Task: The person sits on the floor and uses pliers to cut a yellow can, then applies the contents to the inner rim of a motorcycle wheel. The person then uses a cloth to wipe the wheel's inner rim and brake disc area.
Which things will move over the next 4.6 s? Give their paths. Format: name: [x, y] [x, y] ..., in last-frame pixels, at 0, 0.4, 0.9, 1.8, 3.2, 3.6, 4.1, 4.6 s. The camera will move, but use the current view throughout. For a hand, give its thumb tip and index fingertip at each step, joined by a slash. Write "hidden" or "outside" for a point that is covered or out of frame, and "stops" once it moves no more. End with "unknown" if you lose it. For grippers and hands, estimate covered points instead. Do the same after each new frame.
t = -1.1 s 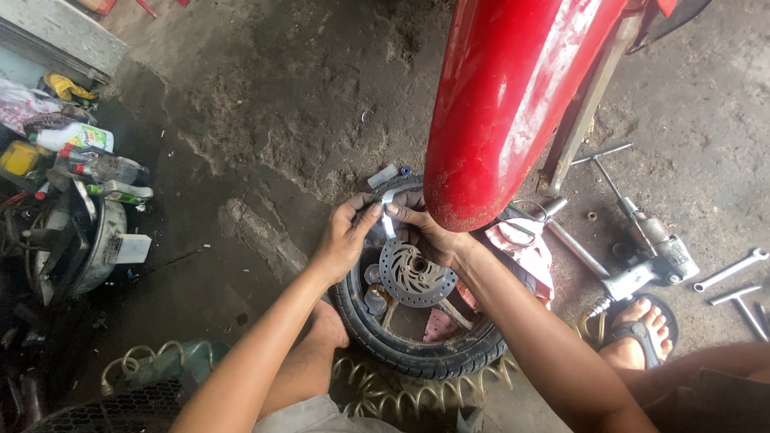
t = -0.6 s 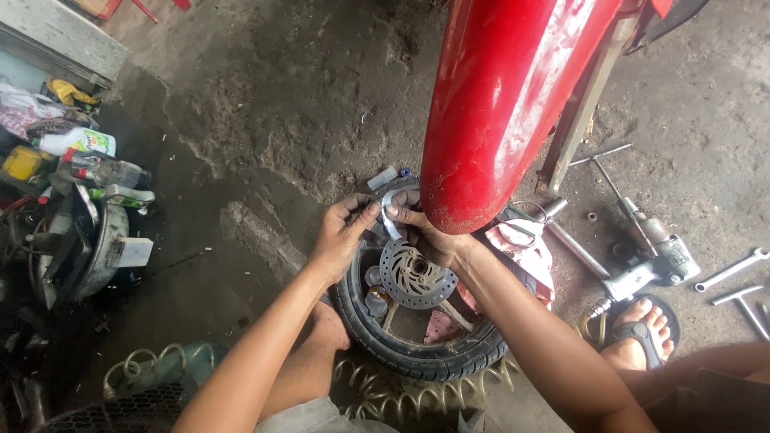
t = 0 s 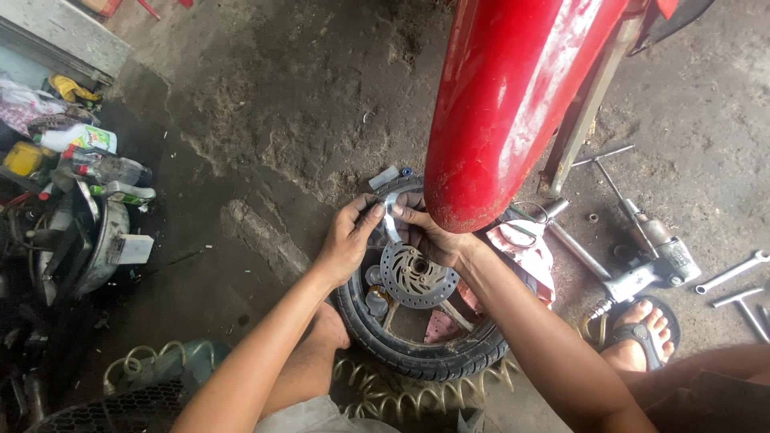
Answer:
clear plastic wrapper: [391, 216] [391, 217] [391, 219] [392, 223] [440, 130] stops
left hand: [381, 200]/[389, 210] [380, 202]/[383, 205] [380, 206]/[383, 208] [387, 208]/[384, 210] [406, 268]/[403, 265] [407, 269]/[406, 265] [407, 272]/[407, 272] [406, 275]/[418, 274]
right hand: [388, 205]/[396, 211] [381, 205]/[388, 209] [388, 207]/[393, 210] [380, 206]/[388, 211] [421, 261]/[427, 261] [421, 263]/[425, 261] [424, 260]/[425, 246] [425, 259]/[421, 235]

